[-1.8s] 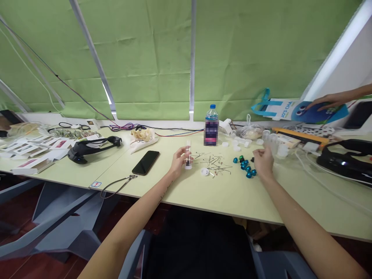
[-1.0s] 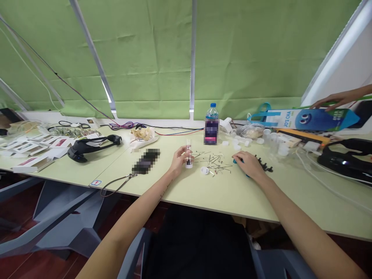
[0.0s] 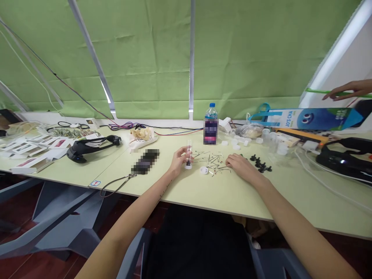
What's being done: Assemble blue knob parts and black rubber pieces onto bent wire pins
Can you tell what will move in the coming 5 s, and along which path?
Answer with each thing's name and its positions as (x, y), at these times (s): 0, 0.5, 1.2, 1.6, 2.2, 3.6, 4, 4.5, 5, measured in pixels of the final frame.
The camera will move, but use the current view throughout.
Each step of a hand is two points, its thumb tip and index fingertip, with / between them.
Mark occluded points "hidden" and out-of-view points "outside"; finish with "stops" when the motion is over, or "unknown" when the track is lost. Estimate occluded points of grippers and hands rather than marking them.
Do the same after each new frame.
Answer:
small clear vial with dark parts: (189, 157) (189, 157) (188, 158) (189, 158) (194, 164) (196, 168) (197, 170) (191, 157) (185, 157)
bent wire pin: hidden hidden hidden (222, 162) (223, 160) (214, 154) (206, 160) hidden hidden
left hand: (191, 152)/(191, 148) (191, 153)/(191, 148) (191, 152)/(191, 148) (191, 153)/(192, 148) (199, 163)/(201, 155) (202, 167)/(207, 159) (204, 169)/(208, 161) (193, 152)/(190, 146) (189, 149)/(186, 146)
right hand: (225, 166)/(222, 161) (224, 168)/(223, 165) (224, 163)/(223, 161) (224, 164)/(223, 162) (227, 158)/(226, 160) (222, 158)/(218, 156) (221, 158)/(215, 154) (234, 151)/(228, 148) (236, 151)/(234, 149)

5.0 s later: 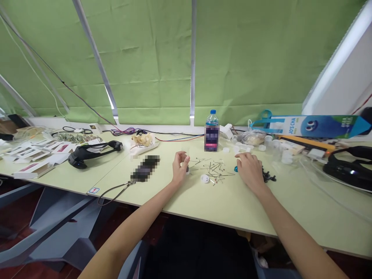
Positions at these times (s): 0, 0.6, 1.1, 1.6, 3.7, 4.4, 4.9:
small clear vial with dark parts: (185, 164) (188, 168) (193, 174) (206, 170) (182, 146) (179, 142) (179, 142)
white vial cap: hidden hidden (215, 158) (207, 156) (181, 140) (176, 134) (176, 134)
left hand: (189, 157)/(186, 154) (189, 158)/(189, 158) (200, 167)/(198, 164) (208, 169)/(207, 163) (184, 148)/(181, 145) (181, 149)/(175, 140) (196, 164)/(195, 164)
right hand: (238, 159)/(236, 157) (222, 151)/(224, 146) (212, 159)/(213, 150) (206, 160)/(199, 152) (231, 157)/(229, 152) (245, 153)/(243, 154) (240, 158)/(242, 161)

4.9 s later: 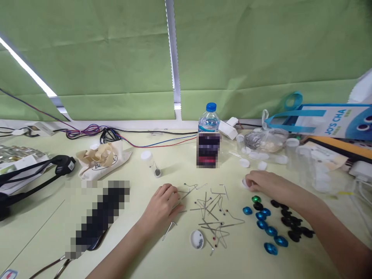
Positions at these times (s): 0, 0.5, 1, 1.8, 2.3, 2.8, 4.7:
empty clear plastic vial: hidden hidden hidden (197, 217) (192, 215) (191, 228) (188, 210)
left hand: (181, 204)/(180, 204) (170, 202)/(178, 207) (170, 192)/(172, 196) (172, 191)/(174, 185) (170, 189)/(171, 184) (162, 192)/(155, 183) (190, 224)/(182, 198)
right hand: (250, 186)/(254, 189) (260, 160)/(257, 159) (264, 160)/(263, 152) (206, 210)/(201, 187) (197, 216)/(188, 191) (210, 199)/(200, 188) (252, 172)/(253, 164)

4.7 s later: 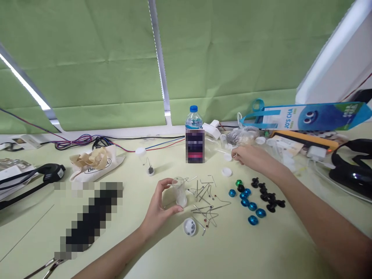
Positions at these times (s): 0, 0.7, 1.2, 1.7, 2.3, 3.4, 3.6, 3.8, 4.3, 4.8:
white plastic cap: (228, 157) (228, 157) (228, 157) (228, 157) (228, 157) (228, 157) (228, 157) (228, 157) (228, 157) (235, 166)
left hand: (182, 203)/(174, 183) (176, 201)/(171, 184) (171, 196)/(171, 184) (169, 187)/(170, 184) (170, 188)/(171, 185) unknown
right hand: (233, 159)/(233, 154) (224, 154)/(222, 158) (223, 152)/(222, 156) (233, 159)/(234, 154) (236, 162)/(239, 164) (234, 165)/(234, 160) stops

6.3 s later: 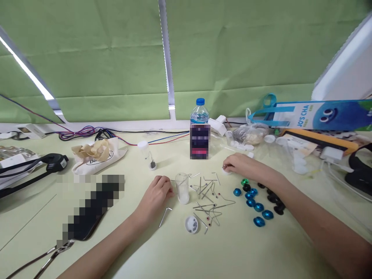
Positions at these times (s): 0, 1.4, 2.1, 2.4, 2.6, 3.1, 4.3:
left hand: (172, 191)/(175, 197) (172, 183)/(171, 188) (171, 188)/(173, 195) (171, 194)/(171, 200) (169, 197)/(171, 198) (168, 197)/(169, 200) (168, 193)/(177, 192)

